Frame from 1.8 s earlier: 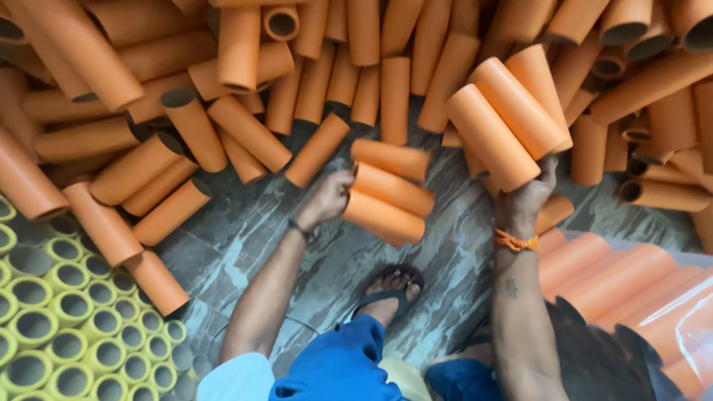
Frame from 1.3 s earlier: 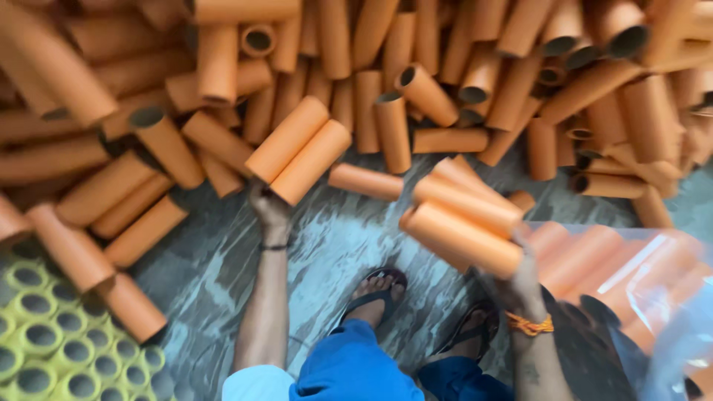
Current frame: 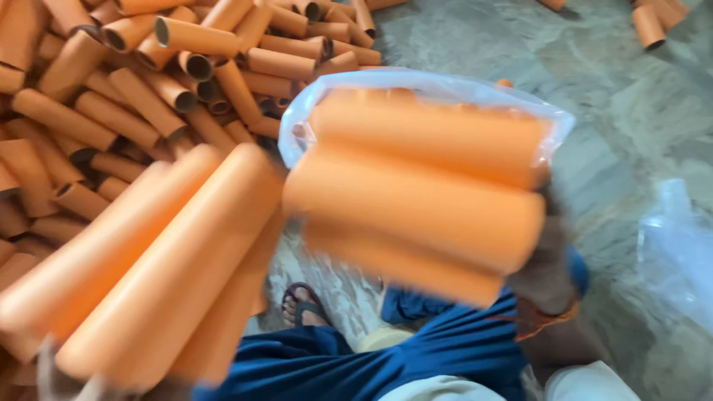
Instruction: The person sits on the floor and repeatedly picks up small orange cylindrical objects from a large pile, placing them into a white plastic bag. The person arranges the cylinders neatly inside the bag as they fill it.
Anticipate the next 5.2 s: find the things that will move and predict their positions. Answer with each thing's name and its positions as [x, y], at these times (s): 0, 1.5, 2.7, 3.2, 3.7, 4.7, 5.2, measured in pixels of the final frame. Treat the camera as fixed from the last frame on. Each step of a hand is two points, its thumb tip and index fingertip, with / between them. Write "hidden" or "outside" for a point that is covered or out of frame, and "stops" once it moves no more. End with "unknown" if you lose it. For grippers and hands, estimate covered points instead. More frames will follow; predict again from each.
translucent white plastic bag: [418, 100] [438, 156] [462, 143] [459, 147] [458, 141] [430, 145] [447, 144]
bunch of orange tubes: [150, 273] [420, 107] [420, 107] [423, 98] [423, 96] [405, 119] [405, 119]
bunch of orange tubes: [418, 195] [533, 123] stops
left hand: [199, 316]/[181, 301] [367, 52]/[357, 50] [359, 81]/[350, 72] [547, 139]/[575, 107] [524, 157]/[550, 107] [558, 115]/[552, 87] [338, 66]/[335, 61]
right hand: [475, 226]/[488, 190] [575, 91]/[583, 94] [678, 119]/[684, 112] [682, 125]/[671, 122] [686, 123]/[678, 104] [694, 105]/[657, 98] [663, 87]/[667, 68]

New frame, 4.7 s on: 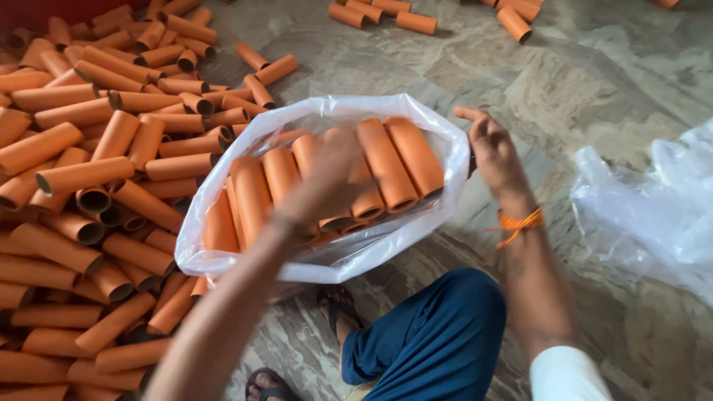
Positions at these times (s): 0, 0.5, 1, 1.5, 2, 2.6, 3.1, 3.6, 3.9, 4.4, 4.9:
translucent white plastic bag: [329, 198] [352, 186] [350, 175] [345, 170] stops
bunch of orange tubes: hidden hidden hidden outside outside [236, 376] outside outside outside [139, 368] [182, 386]
bunch of orange tubes: hidden hidden hidden hidden [185, 339] [210, 290] [209, 336] [218, 359] [197, 362] [84, 264] [73, 265]
left hand: [363, 169]/[351, 142] [140, 204]/[142, 196] [103, 226]/[94, 215] outside outside outside/[230, 391] outside outside outside outside/[124, 400] outside
right hand: [476, 116]/[455, 112] [460, 98]/[458, 78] [203, 259]/[177, 234] [192, 365]/[159, 353] [202, 342]/[192, 322] [232, 306]/[233, 312] [231, 331]/[230, 330] [226, 339]/[228, 340] [202, 339]/[205, 337] [90, 263]/[94, 260] [66, 263]/[70, 250]

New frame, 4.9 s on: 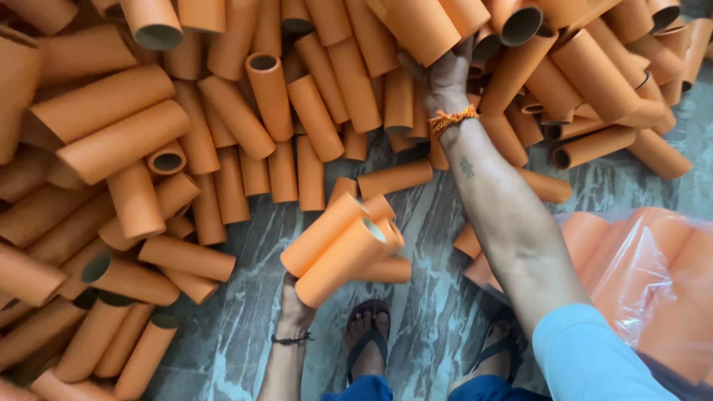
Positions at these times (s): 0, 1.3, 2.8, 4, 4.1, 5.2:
translucent white plastic bag: [635, 295] [635, 295] [635, 295] [640, 351] [642, 352] [659, 346]
bunch of orange tubes: [340, 245] [240, 322] outside stops
bunch of orange tubes: [429, 22] [413, 394] outside stops
left hand: [308, 258]/[316, 245] outside/[229, 390] outside outside outside outside
right hand: [438, 22]/[451, 6] outside/[438, 398] outside outside outside outside

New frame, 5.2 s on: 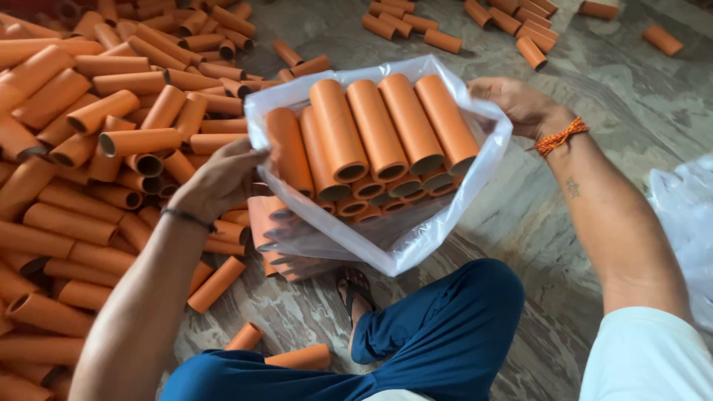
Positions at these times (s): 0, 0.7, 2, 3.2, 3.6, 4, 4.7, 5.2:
translucent white plastic bag: [368, 184] [354, 153] [375, 148] [338, 179] stops
bunch of orange tubes: [418, 125] [342, 119] [360, 116] hidden hidden hidden hidden hidden
bunch of orange tubes: hidden hidden hidden [207, 355] [166, 377] [171, 360] [136, 379] [214, 382]
bunch of orange tubes: hidden hidden hidden [277, 319] [210, 285] [172, 301] [173, 252] [141, 254]
left hand: [270, 147]/[277, 144] [168, 134]/[185, 135] [164, 142]/[164, 106] [194, 391]/[198, 361] [177, 400]/[176, 393] [172, 394]/[171, 390] [156, 400]/[158, 392] outside
right hand: [480, 90]/[470, 87] [300, 149]/[279, 134] [362, 141]/[337, 135] [308, 306]/[281, 317] [232, 292]/[232, 286] [183, 285]/[184, 283] [170, 256]/[170, 256] [158, 252]/[159, 253]

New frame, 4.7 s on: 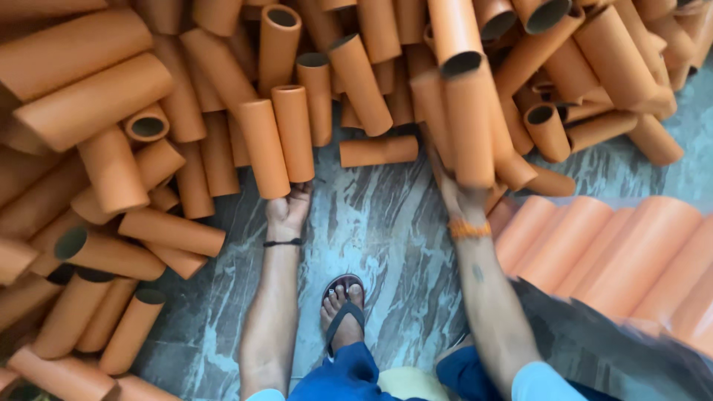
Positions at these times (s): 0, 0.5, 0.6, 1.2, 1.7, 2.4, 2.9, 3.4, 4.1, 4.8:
bunch of orange tubes: [278, 141] [333, 246] [356, 227] [354, 223] [379, 172] [365, 195] [274, 257] [281, 240] hidden outside
bunch of orange tubes: [462, 125] [432, 67] [436, 70] [472, 145] [464, 164] [459, 156] [421, 240] [420, 310] outside outside
left hand: [276, 181]/[282, 176] [300, 251]/[305, 239] [325, 232]/[328, 218] [326, 239]/[331, 225] [342, 172]/[361, 171] [333, 197]/[336, 184] [289, 257]/[296, 254] [294, 238]/[302, 232] outside outside
right hand: [458, 130]/[449, 116] [449, 96]/[439, 87] [460, 105]/[451, 94] [499, 174]/[486, 167] [483, 198]/[483, 185] [468, 189]/[473, 179] [436, 262]/[435, 248] [412, 321]/[407, 315] outside outside

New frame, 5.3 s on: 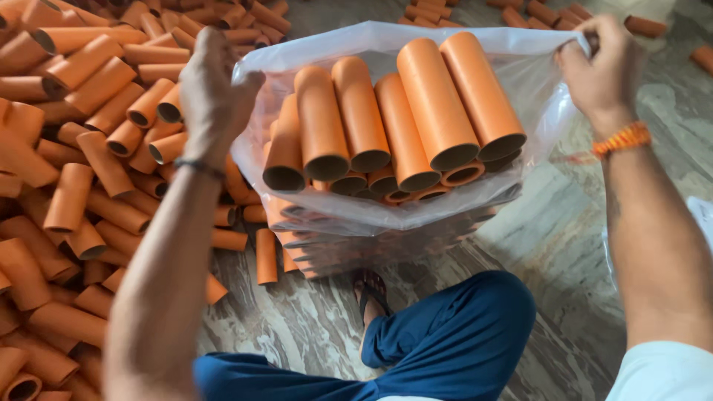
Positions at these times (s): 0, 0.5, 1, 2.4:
translucent white plastic bag: [396, 167] [404, 165] [396, 167] [392, 139]
left hand: [259, 86]/[235, 73] [230, 132]/[236, 134] [238, 120]/[235, 116] [188, 48]/[198, 33]
right hand: [562, 54]/[566, 50] [593, 107]/[599, 96] [594, 73]/[601, 55] [244, 140]/[248, 134]

